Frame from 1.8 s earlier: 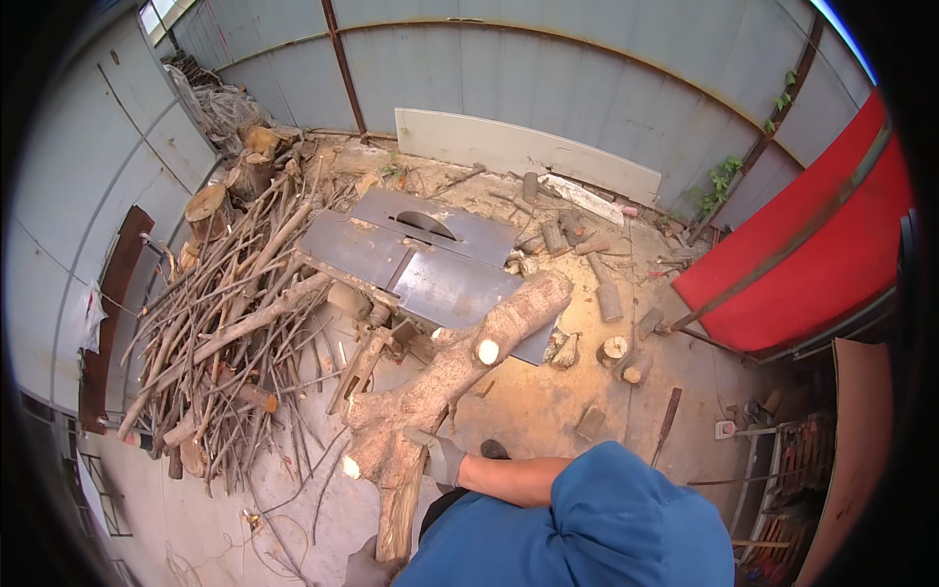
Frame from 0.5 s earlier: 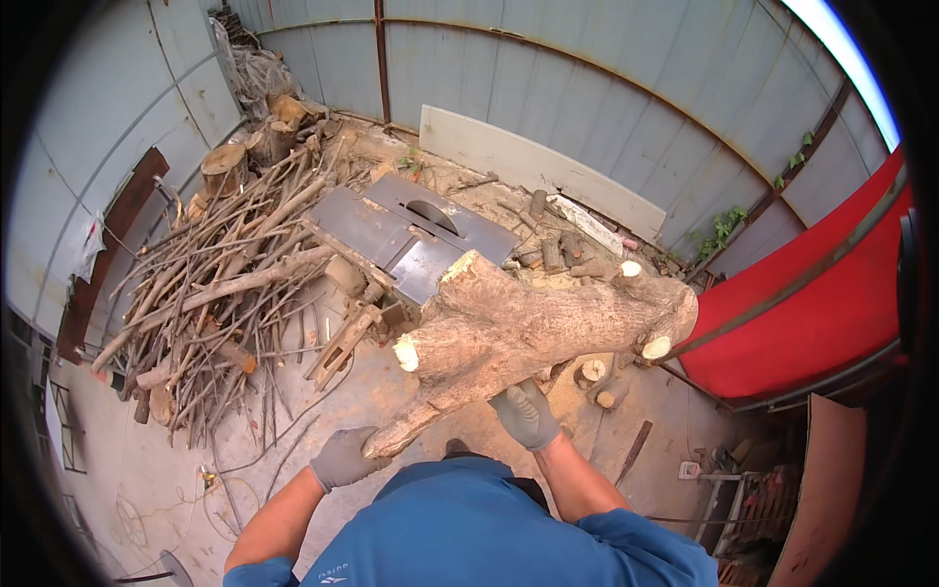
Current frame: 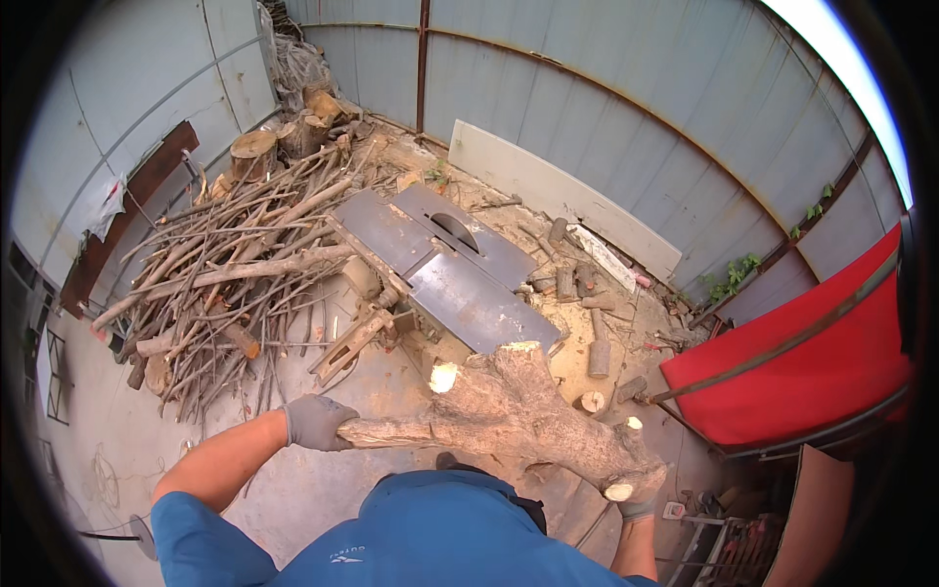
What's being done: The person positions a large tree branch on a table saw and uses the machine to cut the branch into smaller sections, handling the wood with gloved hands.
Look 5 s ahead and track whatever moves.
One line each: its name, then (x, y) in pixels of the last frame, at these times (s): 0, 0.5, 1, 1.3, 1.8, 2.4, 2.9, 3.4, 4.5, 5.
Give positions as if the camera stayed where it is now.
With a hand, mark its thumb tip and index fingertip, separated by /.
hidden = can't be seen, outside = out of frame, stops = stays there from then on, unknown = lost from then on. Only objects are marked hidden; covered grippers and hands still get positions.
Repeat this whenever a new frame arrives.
large forked tree branch: (531, 423) (537, 430) (575, 440) (563, 448) (500, 431) (420, 412) (406, 398) (449, 343) (448, 309) (442, 305)
left hand: (353, 448)/(352, 426) (396, 354)/(413, 339) (490, 355)/(506, 352) (508, 416)/(512, 387) (450, 510)/(453, 483) (358, 460)/(345, 427) (302, 431)/(309, 407) (333, 363)/(353, 352) (346, 309)/(366, 310) (337, 301)/(353, 307)
right hand: (661, 461)/(633, 442) (607, 517)/(575, 510) (617, 560)/(595, 541) (601, 557)/(575, 538) (473, 522)/(447, 511) (372, 482)/(369, 474) (464, 414)/(448, 411) (499, 363)/(502, 367) (485, 322)/(503, 342) (480, 320)/(494, 343)

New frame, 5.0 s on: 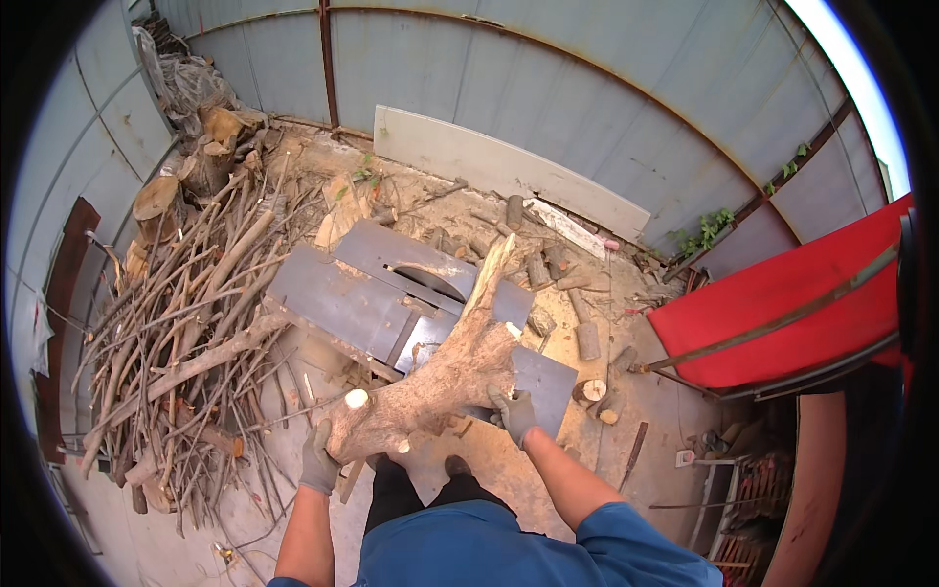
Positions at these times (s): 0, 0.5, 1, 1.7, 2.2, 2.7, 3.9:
large forked tree branch: (443, 382) (440, 377) (426, 369) (411, 368) (388, 402) (460, 402) (471, 391)
left hand: (323, 421)/(341, 413) (324, 423)/(343, 413) (315, 418)/(336, 407) (312, 397)/(345, 389) (284, 454)/(296, 438) (369, 456)/(380, 440) (403, 462)/(407, 440)
right hand: (490, 387)/(506, 397) (479, 392)/(511, 379) (468, 383)/(499, 378) (458, 373)/(483, 369) (446, 402)/(461, 405) (527, 386)/(535, 390) (540, 372)/(532, 380)

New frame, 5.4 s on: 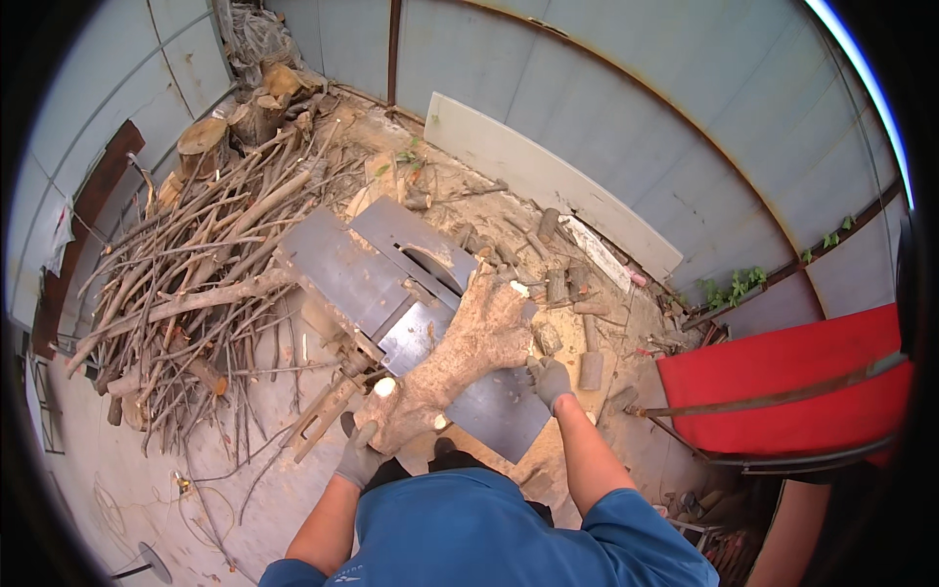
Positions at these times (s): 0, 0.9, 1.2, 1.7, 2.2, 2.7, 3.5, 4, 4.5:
large forked tree branch: (452, 360) (448, 365) (445, 362) (441, 357) (432, 352) (429, 347) (425, 341) (421, 337) (415, 333)
left hand: (369, 423)/(384, 410) (369, 420)/(385, 414) (362, 415)/(381, 410) (356, 410)/(377, 404) (349, 406)/(370, 399) (345, 401)/(367, 395) (341, 394)/(365, 393) (335, 388)/(357, 382) (331, 384)/(353, 380)
right hand: (528, 359)/(531, 370) (420, 408)/(424, 406) (412, 402)/(420, 414) (409, 402)/(416, 407) (400, 393)/(402, 399) (394, 392)/(400, 396) (388, 386)/(394, 393) (383, 383)/(389, 388) (376, 388)/(384, 386)

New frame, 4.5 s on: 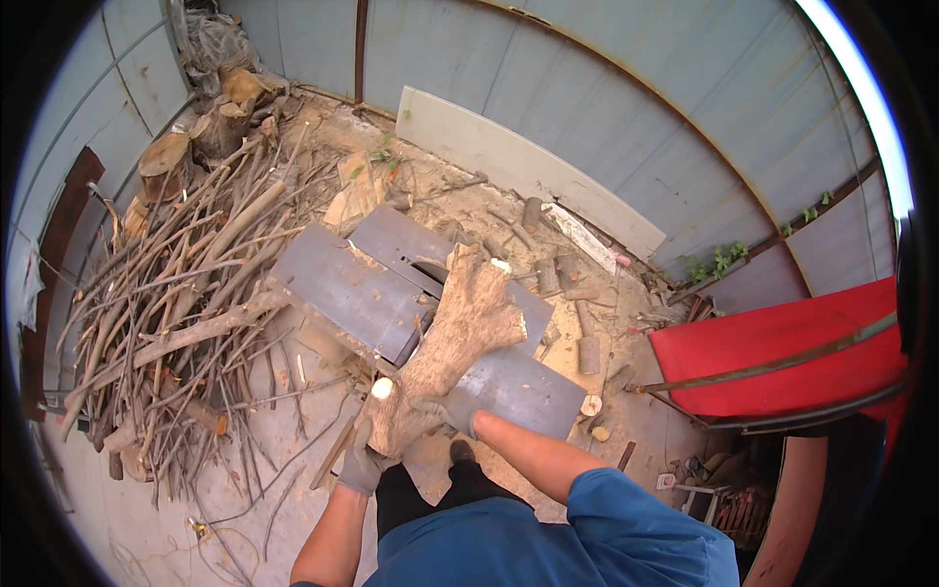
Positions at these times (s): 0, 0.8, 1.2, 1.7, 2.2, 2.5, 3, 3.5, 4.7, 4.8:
large forked tree branch: (445, 349) (442, 346) (439, 344) (433, 339) (427, 335) (424, 334) (422, 331) (413, 329) stops
left hand: (368, 418)/(384, 406) (361, 409)/(381, 402) (353, 410)/(375, 399) (348, 405)/(371, 398) (345, 402)/(361, 393) (341, 400)/(362, 392) (338, 395)/(360, 383) (331, 390)/(356, 381) stops
right hand: (413, 413)/(415, 407) (410, 398)/(419, 408) (405, 399)/(411, 400) (400, 389)/(401, 388) (393, 391)/(396, 385) (392, 395)/(398, 387) (386, 395)/(387, 385) (381, 379)/(389, 373) (395, 384)/(386, 373) (395, 379)/(388, 372)

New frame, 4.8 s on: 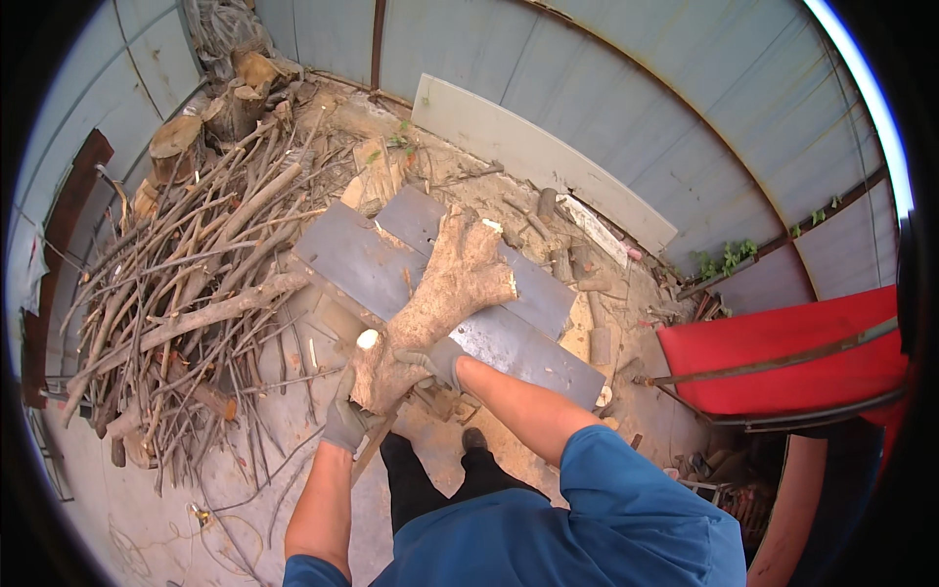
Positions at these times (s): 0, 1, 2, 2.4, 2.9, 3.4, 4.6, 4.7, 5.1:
large forked tree branch: (434, 305) (428, 304) (423, 300) (422, 298) (416, 296) (408, 292) (385, 277) (375, 273) (337, 293)
left hand: (350, 364)/(374, 359) (344, 364)/(368, 356) (335, 360)/(359, 352) (334, 360)/(355, 354) (328, 359)/(352, 353) (320, 350)/(346, 346) (300, 336)/(325, 335) (291, 332)/(317, 329) (273, 370)/(301, 358)
right hand: (413, 362)/(405, 356) (422, 374)/(386, 356) (387, 359)/(384, 350) (414, 371)/(379, 350) (384, 363)/(375, 345) (410, 376)/(372, 338) (376, 353)/(352, 334) (363, 347)/(341, 327) (312, 344)/(319, 339)

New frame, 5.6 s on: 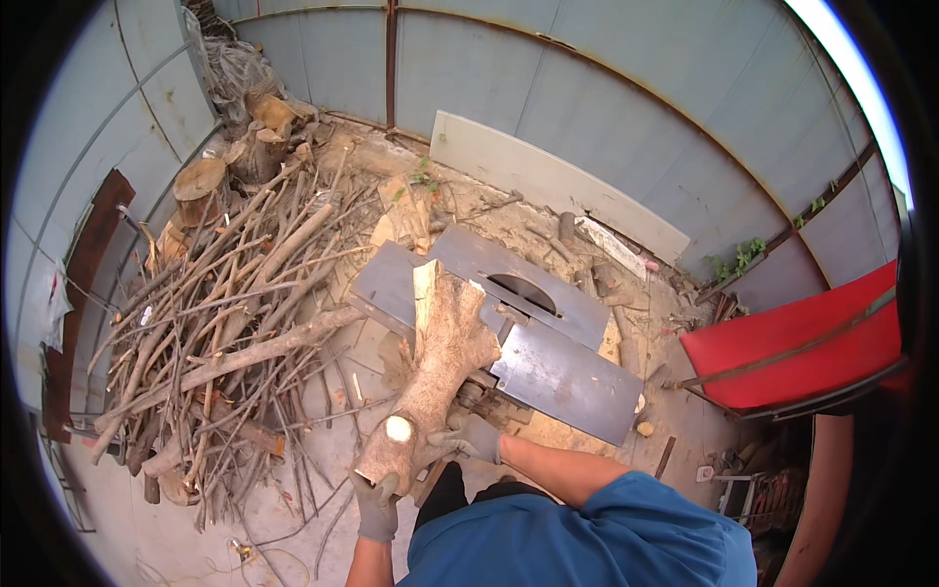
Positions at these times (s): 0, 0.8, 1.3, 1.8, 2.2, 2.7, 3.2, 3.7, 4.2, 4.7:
large forked tree branch: (436, 376) (613, 448) (581, 455) (579, 453) (584, 416) (573, 383) (574, 387) (572, 386) (565, 380) (561, 376)
left hand: (396, 475)/(372, 454) (593, 513)/(595, 486) (556, 528)/(517, 489) (542, 538)/(529, 507) (562, 509)/(542, 480) (560, 470)/(545, 458) (559, 476)/(556, 462) (558, 472)/(551, 456) (541, 462)/(542, 455) (543, 456)/(541, 448)
right hand: (430, 440)/(435, 443) (625, 462)/(582, 457) (562, 478)/(534, 472) (564, 486)/(548, 475) (578, 451)/(561, 441) (571, 416)/(556, 412) (577, 430)/(571, 416) (559, 442)/(566, 418) (558, 441)/(549, 434) (550, 437)/(541, 430)

